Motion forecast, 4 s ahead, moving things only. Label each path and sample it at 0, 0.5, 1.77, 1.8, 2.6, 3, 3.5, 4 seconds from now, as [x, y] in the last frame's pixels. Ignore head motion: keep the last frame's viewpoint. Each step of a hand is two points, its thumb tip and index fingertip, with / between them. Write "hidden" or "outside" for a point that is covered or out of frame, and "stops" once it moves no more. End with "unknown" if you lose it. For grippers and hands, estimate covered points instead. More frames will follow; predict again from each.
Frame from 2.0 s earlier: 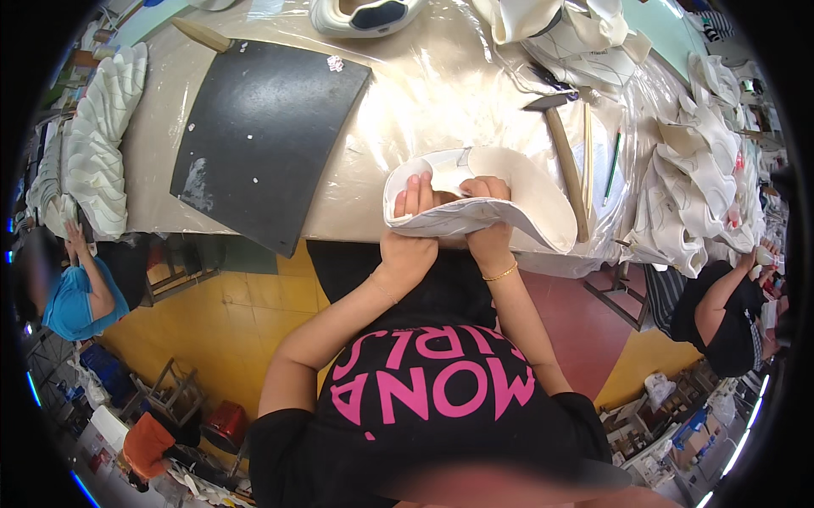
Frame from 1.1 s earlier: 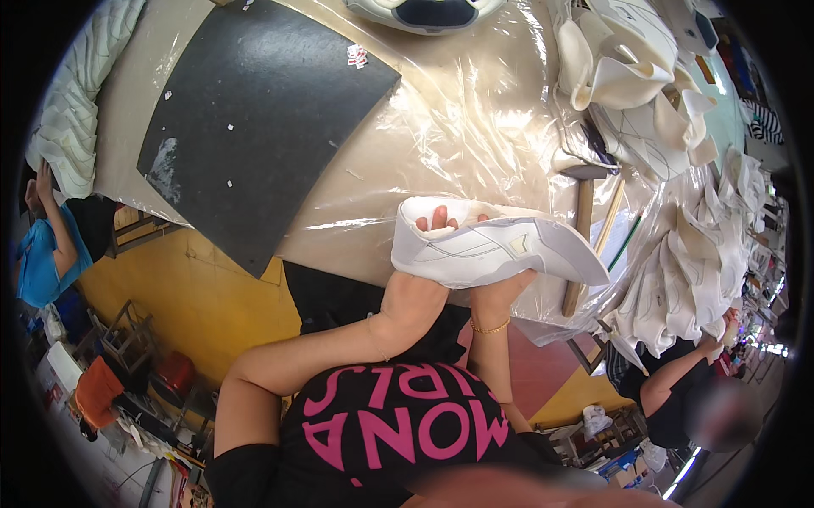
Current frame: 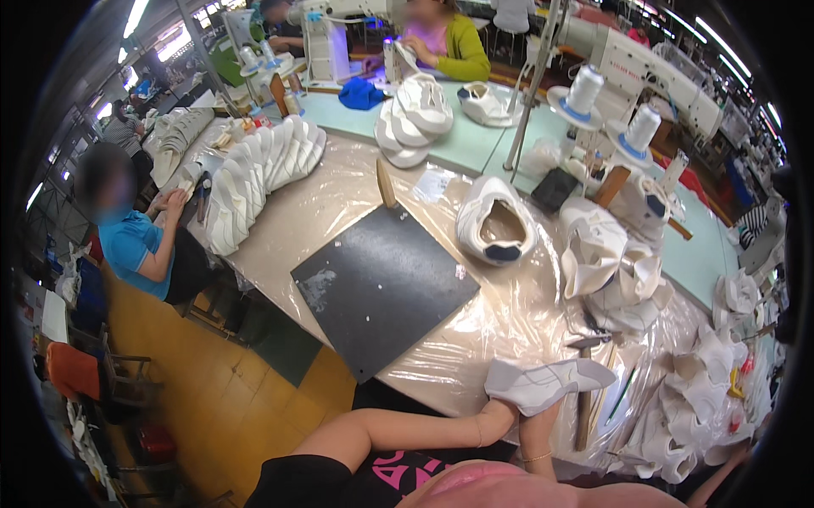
white shoe upper with navy heel patch: [544, 382] [539, 383] [549, 375] [549, 374] [476, 373] [477, 374] [517, 350] [505, 349]
left hand: [506, 414]/[516, 397] [502, 410]/[513, 393] [516, 414]/[515, 404] [516, 414]/[516, 403] [459, 393]/[456, 382] [453, 406]/[457, 392] [507, 349]/[515, 335] [491, 348]/[496, 333]
right hand: [524, 394]/[541, 375] [526, 385]/[547, 371] [531, 387]/[543, 375] [532, 385]/[544, 373] [474, 398]/[477, 383] [474, 406]/[481, 403] [546, 368]/[570, 346] [505, 372]/[507, 379]

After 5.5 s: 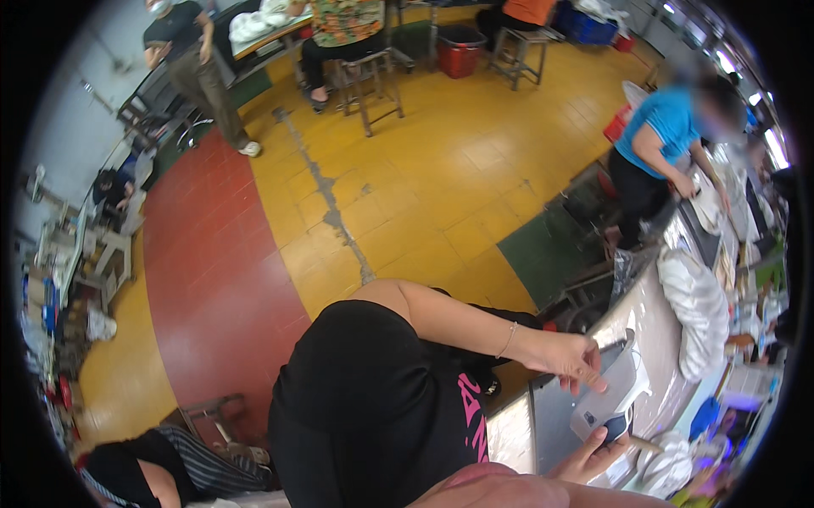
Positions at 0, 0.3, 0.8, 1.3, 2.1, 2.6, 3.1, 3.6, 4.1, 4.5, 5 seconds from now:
white shoe upper with navy heel patch: [610, 396] [583, 368] [568, 403] [545, 482] [506, 461] [508, 460] [507, 460] stops
left hand: [604, 389]/[596, 373] [597, 374]/[605, 362] [592, 410]/[592, 408] [576, 405]/[556, 437] [571, 391]/[586, 387] [565, 378]/[586, 364] [564, 376]/[585, 363] [564, 378]/[585, 365] [561, 377]/[584, 365] [556, 379]/[581, 367] [558, 381]/[581, 372]
right hand: [605, 429]/[614, 420] [594, 401]/[597, 393] [592, 435]/[577, 433] outside [468, 446]/[479, 452] [467, 445]/[476, 448] [465, 440]/[473, 446] [466, 441]/[472, 446] [463, 439]/[470, 445] [456, 435]/[464, 448] [460, 436]/[458, 455]

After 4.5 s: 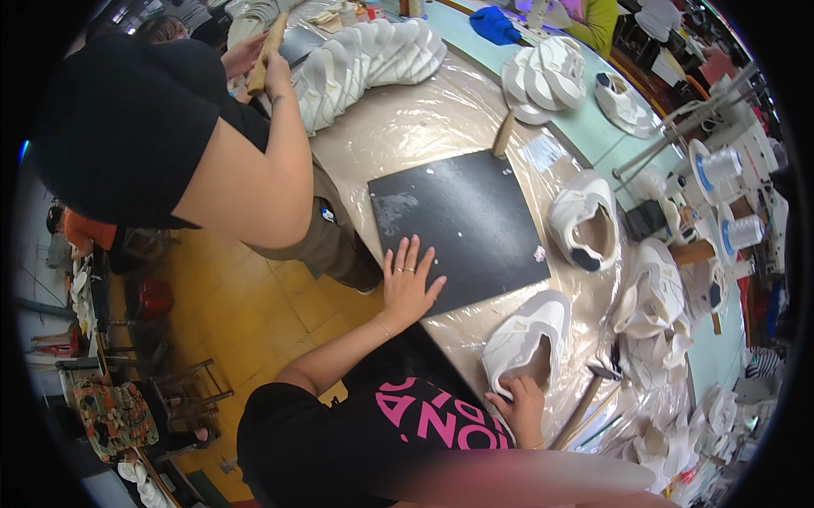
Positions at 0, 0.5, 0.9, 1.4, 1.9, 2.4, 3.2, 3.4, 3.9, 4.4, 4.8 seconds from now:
white shoe upper with navy heel patch: [528, 343] [528, 343] [542, 347] [529, 367] [525, 367] [532, 374] [562, 349] [561, 349] [527, 356] [532, 363] [531, 363]
left hand: [441, 280]/[430, 248] [443, 279]/[436, 249] [500, 372]/[506, 370] [513, 377]/[526, 357] [507, 348]/[519, 348] [525, 354]/[532, 347] [536, 326]/[555, 323] [534, 326]/[553, 323] [485, 327]/[514, 335] [505, 374]/[520, 363] [522, 378]/[532, 359]
right hand: [487, 395]/[504, 386] [490, 390]/[511, 391] [554, 366]/[548, 381] [505, 393]/[524, 396] [497, 394]/[514, 396] [516, 395]/[531, 399] [598, 412]/[577, 409] [567, 398]/[561, 374] [568, 386]/[554, 364] [525, 404]/[551, 397] [522, 394]/[540, 388]

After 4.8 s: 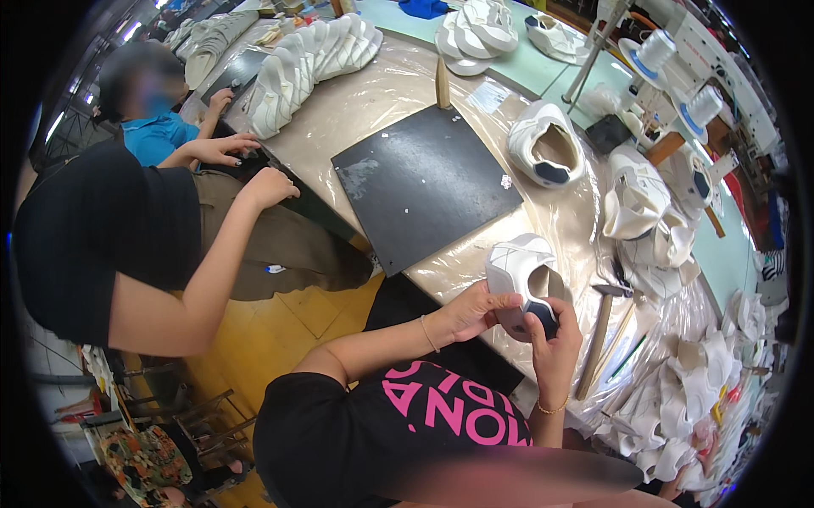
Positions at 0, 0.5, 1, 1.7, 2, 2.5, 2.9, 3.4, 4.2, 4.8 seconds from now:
white shoe upper with navy heel patch: [524, 282] [533, 283] [539, 291] [526, 302] [534, 303] [597, 249] [563, 245] [538, 253] [542, 266] [536, 297]
left hand: [518, 297]/[526, 281] [519, 273]/[534, 275] [518, 269]/[532, 277] [506, 283]/[519, 287] [505, 280]/[519, 288] [480, 259]/[501, 288] [487, 246]/[515, 236] [491, 261]/[526, 246] [521, 291]/[523, 249] [518, 285]/[541, 271]
right hand: [524, 317]/[543, 307] [536, 308]/[551, 318] [551, 306]/[557, 323] [545, 320]/[548, 341] [552, 321]/[554, 341] [654, 308]/[634, 316] [621, 288]/[608, 307] [577, 300]/[560, 293] [533, 305]/[546, 285] [532, 304]/[542, 284]

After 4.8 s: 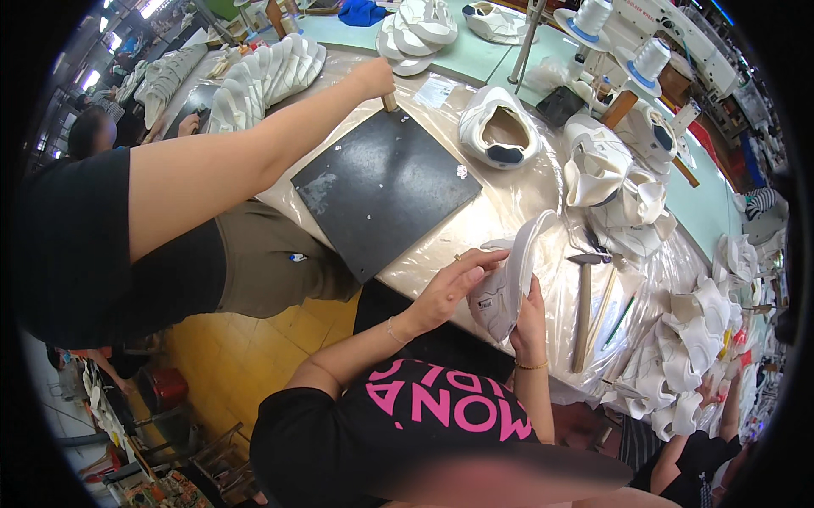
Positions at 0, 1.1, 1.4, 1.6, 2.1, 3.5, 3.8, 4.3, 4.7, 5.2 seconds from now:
white shoe upper with navy heel patch: [509, 279] [493, 298] [472, 309] [474, 304] [432, 293] [506, 259] [508, 253] [510, 254] [527, 220] [520, 221]
hammer with wooden handle: [584, 307] [584, 307] [584, 307] [584, 307] [584, 307] [584, 307] [584, 300] [574, 316] [549, 307] [569, 287]
left hand: [481, 270]/[505, 252] [495, 292]/[496, 275] [488, 282]/[485, 272] [482, 268]/[478, 273] [473, 246]/[475, 246] [484, 234]/[498, 219] [526, 245]/[524, 230] [517, 258]/[508, 239] [530, 217]/[521, 214] [527, 217]/[517, 215]
right hand: [509, 286]/[516, 265] [506, 287]/[503, 270] [504, 284]/[503, 268] [501, 285]/[500, 269] [499, 282]/[498, 266] [572, 271]/[557, 257] [571, 306]/[589, 291] [571, 315]/[574, 311] [538, 315]/[548, 294] [549, 289]/[561, 263]

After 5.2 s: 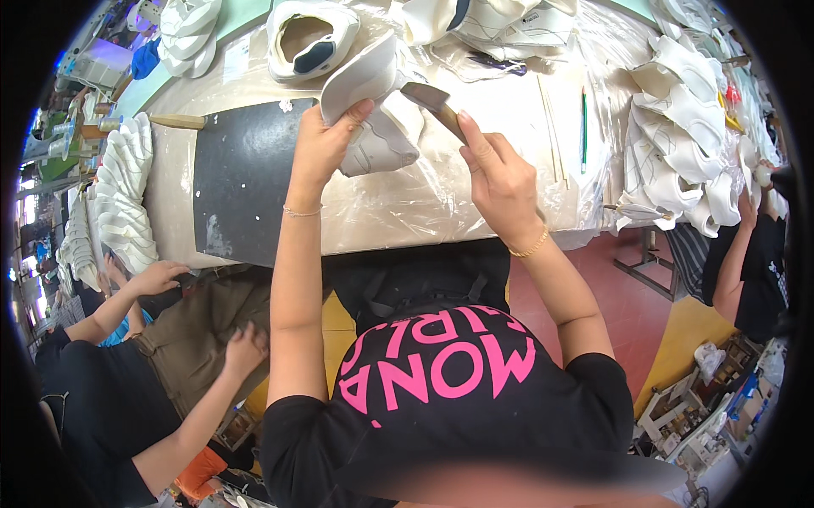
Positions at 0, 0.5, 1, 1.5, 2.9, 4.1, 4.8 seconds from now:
white shoe upper with navy heel patch: [371, 108] [368, 117] [365, 128] [368, 104] [409, 160] [359, 134] [342, 148]
hammer with wooden handle: [473, 140] [464, 152] [460, 163] [454, 134] [493, 118] [427, 138] [415, 139]
left hand: [370, 100]/[369, 103] [359, 116]/[356, 115] [352, 128]/[352, 122] [363, 99]/[360, 94] [413, 190]/[399, 114] [349, 62]/[359, 67] [301, 127]/[326, 117]
right hand: [463, 151]/[451, 116] [458, 161]/[440, 130] [461, 168]/[437, 141] [455, 144]/[442, 113] [472, 120]/[482, 103] [428, 151]/[421, 122] [415, 154]/[395, 127]

